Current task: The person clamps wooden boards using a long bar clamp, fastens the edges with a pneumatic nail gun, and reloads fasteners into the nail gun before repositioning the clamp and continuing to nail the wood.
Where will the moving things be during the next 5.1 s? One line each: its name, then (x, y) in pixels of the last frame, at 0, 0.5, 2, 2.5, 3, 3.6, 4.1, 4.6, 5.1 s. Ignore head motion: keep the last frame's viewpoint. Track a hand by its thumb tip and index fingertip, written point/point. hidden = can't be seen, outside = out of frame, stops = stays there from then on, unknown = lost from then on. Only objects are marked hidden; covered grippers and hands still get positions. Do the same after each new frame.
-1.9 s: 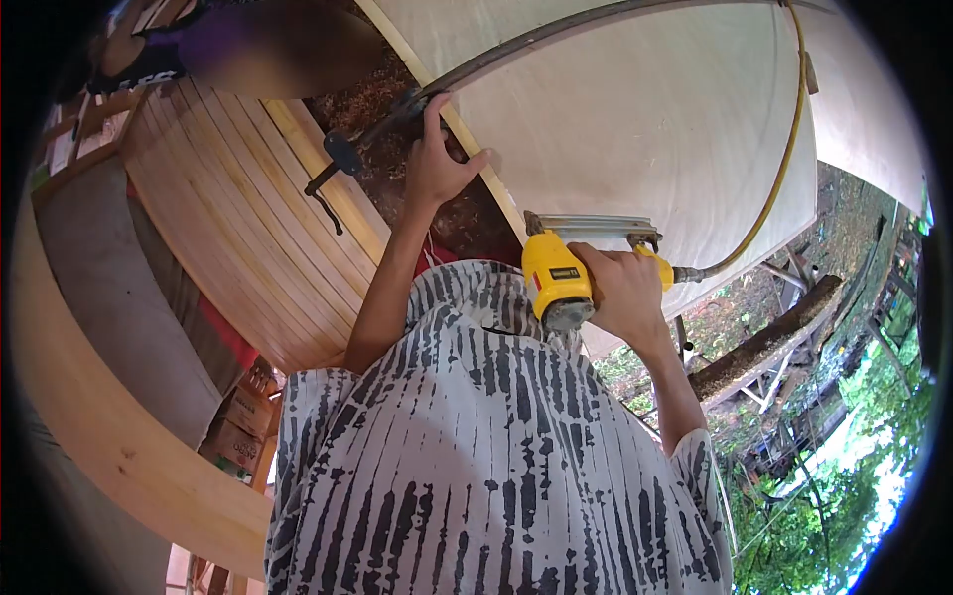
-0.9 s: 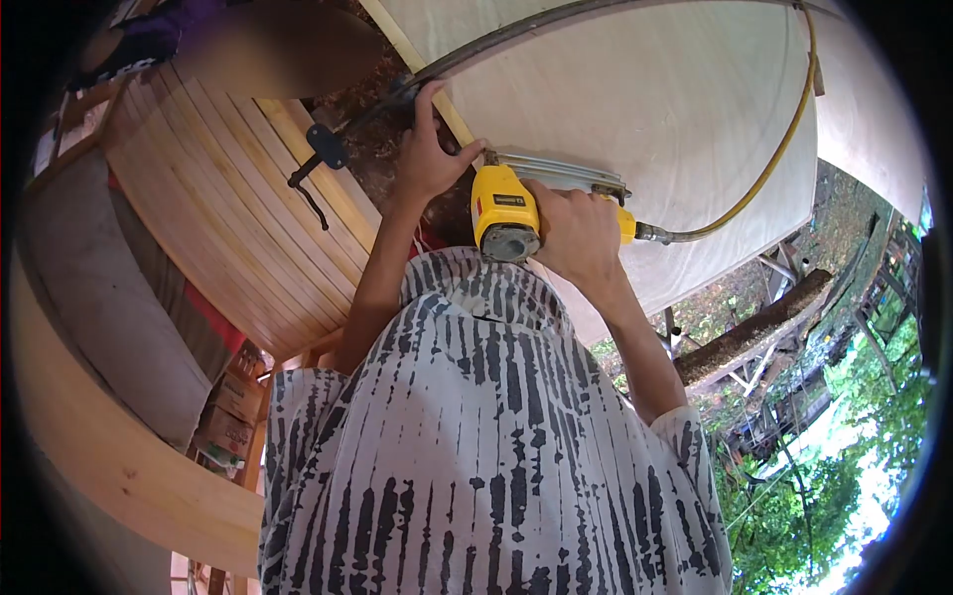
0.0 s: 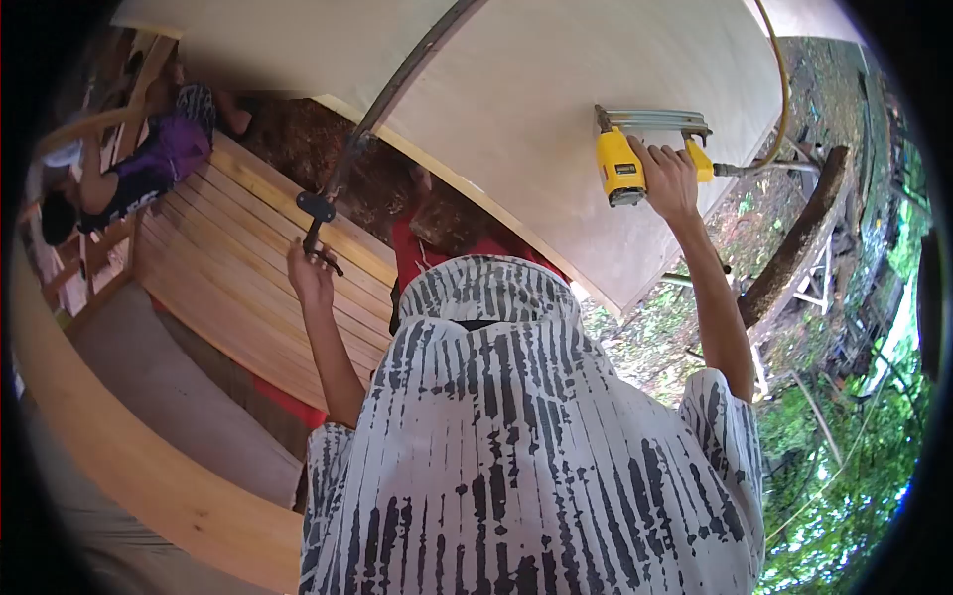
yellow pneumatic nail gun: (640, 156) (636, 151) (665, 165) stops
long metal bar clamp: (402, 77) (441, 48) (519, 24) outside outside (615, 30) (673, 93) (648, 145) (655, 153)
left hand: (290, 242)/(299, 238) (328, 261)/(320, 256) (390, 85)/(385, 85) outside outside (629, 22)/(619, 13) (673, 74)/(669, 74) (659, 164)/(687, 157) (488, 312)/(526, 333)
right hand: (640, 164)/(633, 136) (659, 169)/(649, 139) (367, 225)/(387, 198) (362, 189)/(378, 195) (358, 180)/(378, 187) (395, 216)/(417, 228) (473, 262)/(480, 267) (482, 277)/(492, 280) (446, 306)/(460, 307)

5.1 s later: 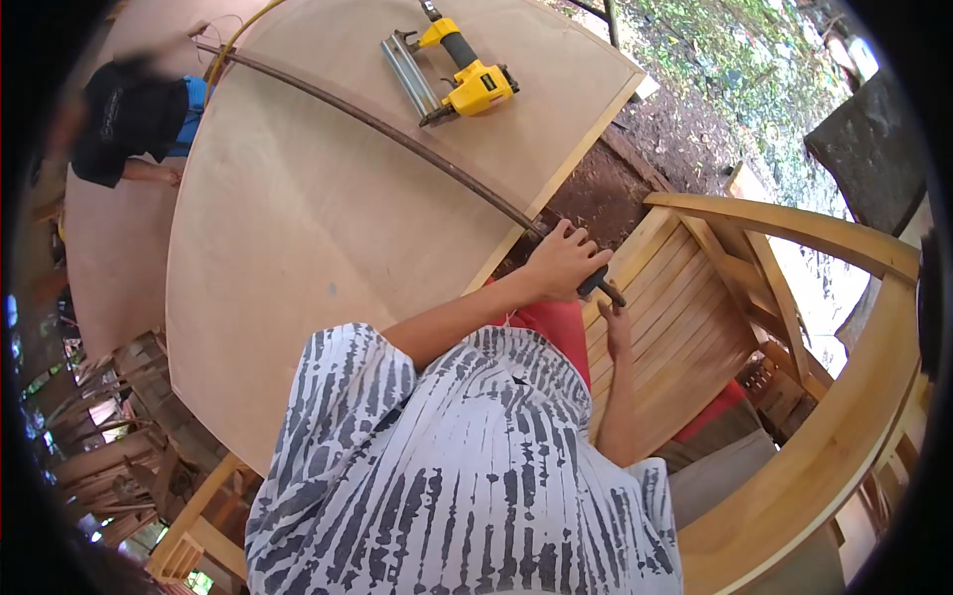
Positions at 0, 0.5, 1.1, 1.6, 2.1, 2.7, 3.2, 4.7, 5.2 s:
yellow pneumatic nail gun: (459, 74) (459, 74) (459, 74) (459, 74) (459, 74) (431, 108) (497, 129) (492, 137) (539, 86)
long metal bar clamp: (410, 144) (429, 148) (439, 149) (375, 163) (301, 157) (314, 131) (417, 257) stops
left hand: (585, 289)/(610, 255) (587, 279)/(617, 259) (581, 270)/(610, 249) (560, 307)/(569, 272) (581, 273)/(565, 249) (557, 218)/(541, 216) (530, 231)/(516, 250) (535, 194)/(528, 202) (554, 208)/(546, 207)
right hand: (597, 303)/(605, 283) (634, 306)/(646, 299) (649, 234)/(641, 224) (612, 244)/(608, 232) (576, 165)/(575, 127) (434, 98)/(398, 113) (499, 151)/(471, 169) (510, 169)/(479, 195) (547, 107)/(522, 127)

